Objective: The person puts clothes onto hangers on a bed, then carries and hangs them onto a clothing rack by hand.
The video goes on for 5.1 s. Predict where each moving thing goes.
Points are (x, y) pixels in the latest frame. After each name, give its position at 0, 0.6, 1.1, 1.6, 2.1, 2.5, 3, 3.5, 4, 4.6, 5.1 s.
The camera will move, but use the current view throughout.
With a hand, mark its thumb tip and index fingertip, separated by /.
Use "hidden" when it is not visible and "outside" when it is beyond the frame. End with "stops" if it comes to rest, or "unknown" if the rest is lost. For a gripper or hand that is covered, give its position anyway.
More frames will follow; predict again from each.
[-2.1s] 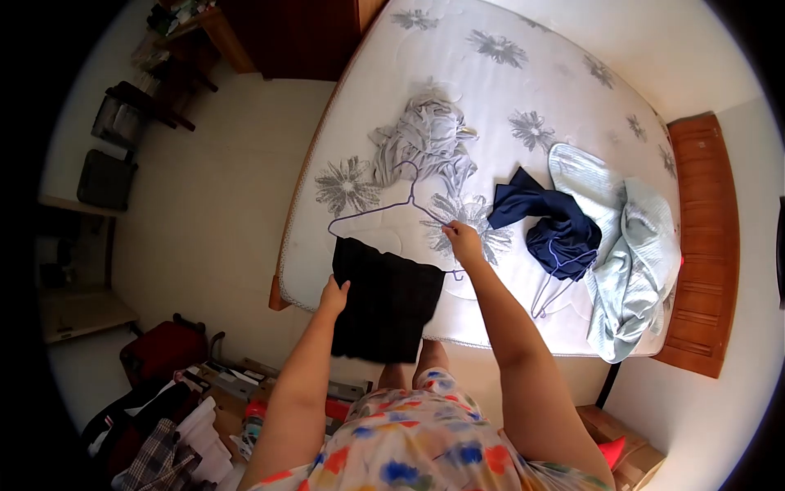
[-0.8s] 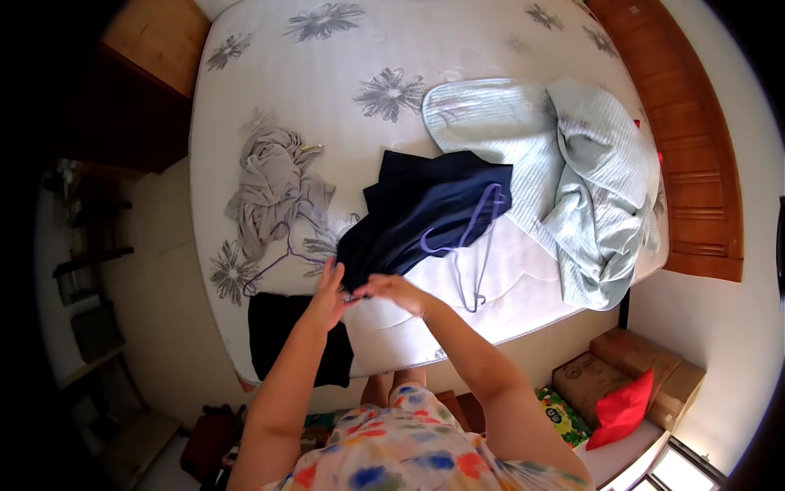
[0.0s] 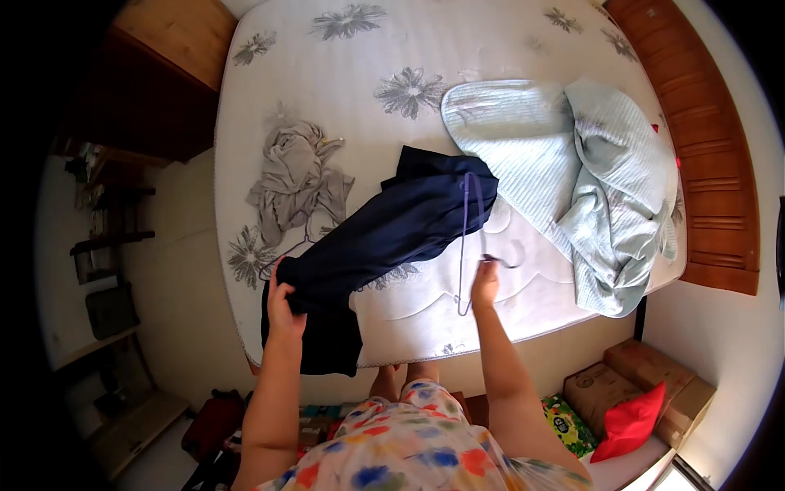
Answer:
navy trousers: (386, 231) outside hidden outside outside outside outside hidden hidden outside outside
purple hanger: (478, 249) (514, 270) (504, 344) stops
left hand: (294, 291)/(287, 256) (193, 376)/(179, 339) (235, 485)/(250, 485) outside (224, 474)/(216, 464) (231, 461)/(232, 449) (269, 465)/(279, 457) (281, 467)/(287, 454) (293, 466)/(245, 414) (333, 442)/(329, 411) (323, 462)/(314, 430)
right hand: (482, 263)/(486, 258) (474, 277)/(495, 266) (263, 487)/(216, 479) (317, 475)/(300, 463) outside outside (344, 439)/(348, 409) outside/(290, 480) outside outside unknown

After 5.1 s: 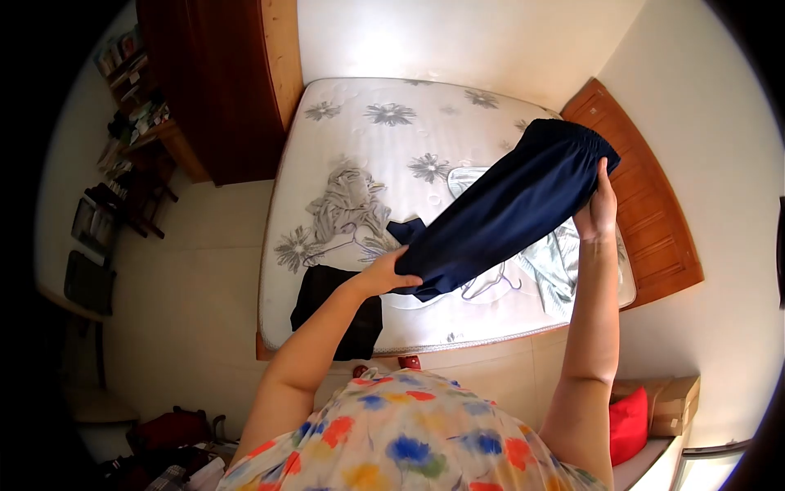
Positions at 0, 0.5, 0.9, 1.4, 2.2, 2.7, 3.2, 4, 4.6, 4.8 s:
navy trousers: (503, 211) (457, 251) (433, 266) (470, 242) (456, 237) (460, 226) (455, 217) (431, 256) (452, 253) (457, 258)
purple hanger: (498, 277) (498, 277) (498, 277) (498, 277) (491, 288) (488, 240) (517, 207) (489, 202) (513, 189) (522, 185)
left hand: (418, 275)/(416, 252) (370, 242)/(405, 259) (362, 253)/(397, 263) (435, 242)/(415, 223) (438, 223)/(433, 226) (446, 212)/(442, 215) (438, 190)/(441, 190) (470, 240)/(460, 215) (404, 205)/(394, 185) (440, 217)/(430, 189)
right hand: (603, 160)/(578, 149) (601, 135)/(575, 125) (561, 173)/(546, 168) (520, 193)/(503, 191) (490, 291)/(495, 297) (491, 248)/(490, 247) (525, 205)/(519, 214) (488, 195)/(482, 201) (517, 183)/(511, 191) (528, 180)/(520, 188)

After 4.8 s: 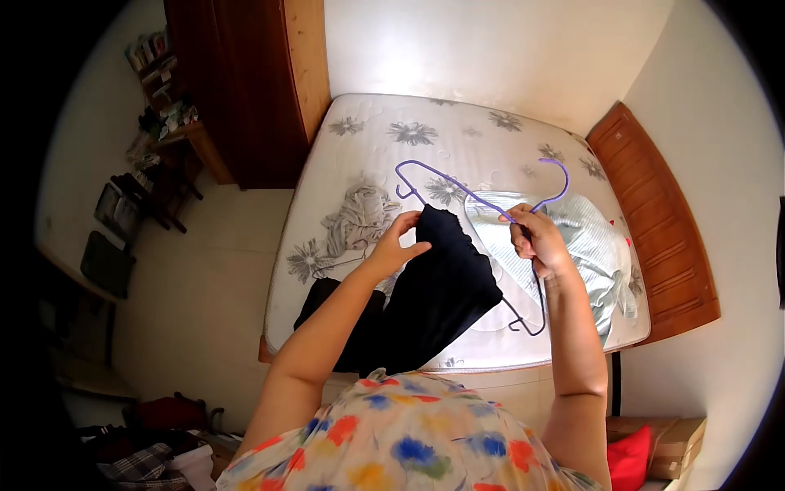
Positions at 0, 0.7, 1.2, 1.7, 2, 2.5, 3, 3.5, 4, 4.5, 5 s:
navy trousers: (439, 288) (476, 276) (494, 265) (485, 263) (478, 275) (471, 278) (466, 284) (475, 257) (464, 235) (475, 228) (467, 239)
purple hanger: (508, 217) (573, 207) (588, 206) (537, 231) (542, 228) (532, 230) (529, 227) (509, 169) (481, 126) (496, 143) (492, 129)
left hand: (428, 245)/(422, 215) (420, 313)/(421, 301) (437, 282)/(450, 284) (489, 212)/(498, 219) (484, 233)/(489, 239) (464, 219)/(464, 207) (426, 193)/(423, 182) (394, 197)/(393, 204) (368, 170)/(367, 186) (372, 173)/(373, 184) (358, 170)/(359, 176)
right hand: (517, 212)/(508, 220) (584, 203)/(572, 208) (596, 203)/(584, 206) (536, 230)/(530, 237) (543, 228)/(534, 235) (533, 227)/(524, 236) (523, 224)/(513, 234) (579, 211)/(579, 207) (524, 201)/(532, 193) (543, 165)/(530, 167) (564, 178)/(583, 159)

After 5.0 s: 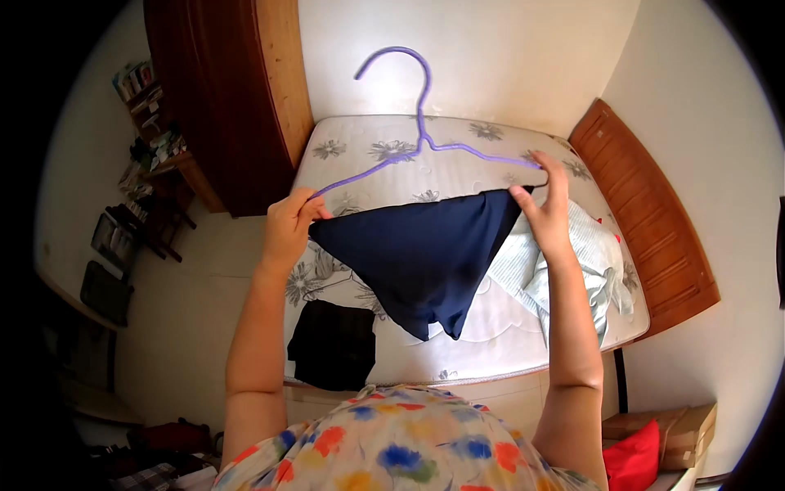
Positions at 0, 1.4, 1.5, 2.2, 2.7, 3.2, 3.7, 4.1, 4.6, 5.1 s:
navy trousers: (423, 252) (405, 258) (399, 264) (349, 309) (352, 309) (368, 289) (383, 285) (383, 278) (373, 279) (362, 327)
purple hanger: (423, 145) (456, 167) (437, 186) (371, 234) (390, 231) (405, 249) (415, 260) (411, 257) (404, 250) (386, 300)
gray shirt: (329, 255) (329, 255) (329, 255) (329, 255) (329, 255) (329, 255) (349, 209) (353, 188) (317, 162) (276, 222)
left hand: (318, 196)/(321, 200) (384, 274)/(389, 264) (375, 256)/(384, 246) (328, 293)/(316, 255) (341, 306)/(354, 310) (336, 310)/(335, 307) (342, 272)/(339, 266) (318, 231)/(315, 231) (282, 174)/(281, 170) (244, 195)/(246, 189)
right hand: (519, 181)/(537, 160) (489, 200)/(491, 204) (472, 215)/(475, 217) (415, 252)/(418, 251) (419, 253)/(423, 257) (418, 262)/(420, 266) (423, 263)/(423, 267) (419, 259)/(419, 263) (413, 260)/(413, 266) (393, 321)/(395, 314)

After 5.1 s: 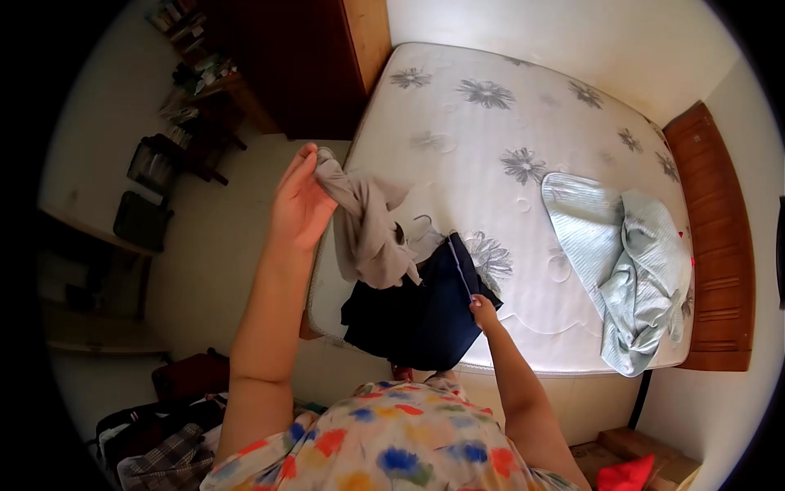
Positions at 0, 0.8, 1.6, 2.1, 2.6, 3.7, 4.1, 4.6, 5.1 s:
navy trousers: (435, 309) (432, 340) stops
purple hanger: (464, 275) (419, 367) stops
gray shirt: (370, 227) (354, 322) (360, 309) (365, 325) (384, 283) (400, 284) (449, 307) (469, 277) (382, 320)
left hand: (308, 159)/(312, 149) (199, 179)/(208, 166) (257, 144)/(284, 122) (225, 202)/(246, 183) (212, 181)/(218, 159) (221, 196)/(232, 179) (396, 267)/(395, 249) (367, 235)/(374, 239) (388, 214)/(414, 225)
right hand: (469, 303)/(472, 295) (649, 231)/(642, 211) (562, 261)/(568, 253) (459, 314)/(458, 292) (598, 226)/(602, 224) (597, 201)/(584, 182) (537, 201)/(516, 185) (623, 191)/(607, 181) (397, 311)/(416, 270)

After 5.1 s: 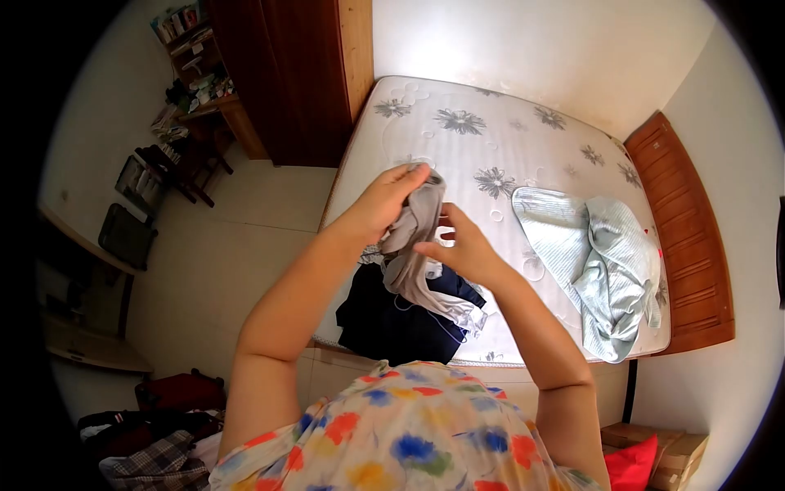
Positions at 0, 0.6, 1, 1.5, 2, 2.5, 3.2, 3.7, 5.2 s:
purple hanger: (427, 312) (427, 312) (427, 312) (427, 312) (427, 312) (427, 312) (427, 312) (427, 312) (496, 290)
gray shirt: (415, 239) (447, 245) (472, 244) (511, 251) (466, 254) (401, 241) (383, 285) (367, 256) (346, 300)
left hand: (421, 163)/(434, 176) (396, 238)/(393, 237) (430, 305)/(421, 277) (439, 295)/(437, 290) (348, 255)/(353, 247) (234, 181)/(247, 171) (375, 248)/(368, 238) (315, 250)/(318, 247) (379, 268)/(365, 239)
right hand: (420, 243)/(432, 215) (495, 191)/(466, 191) (539, 189)/(507, 184) (600, 198)/(570, 184) (614, 219)/(597, 208) (597, 195)/(580, 179) (381, 229)/(370, 232) (448, 267)/(445, 269) (454, 295)/(431, 285)

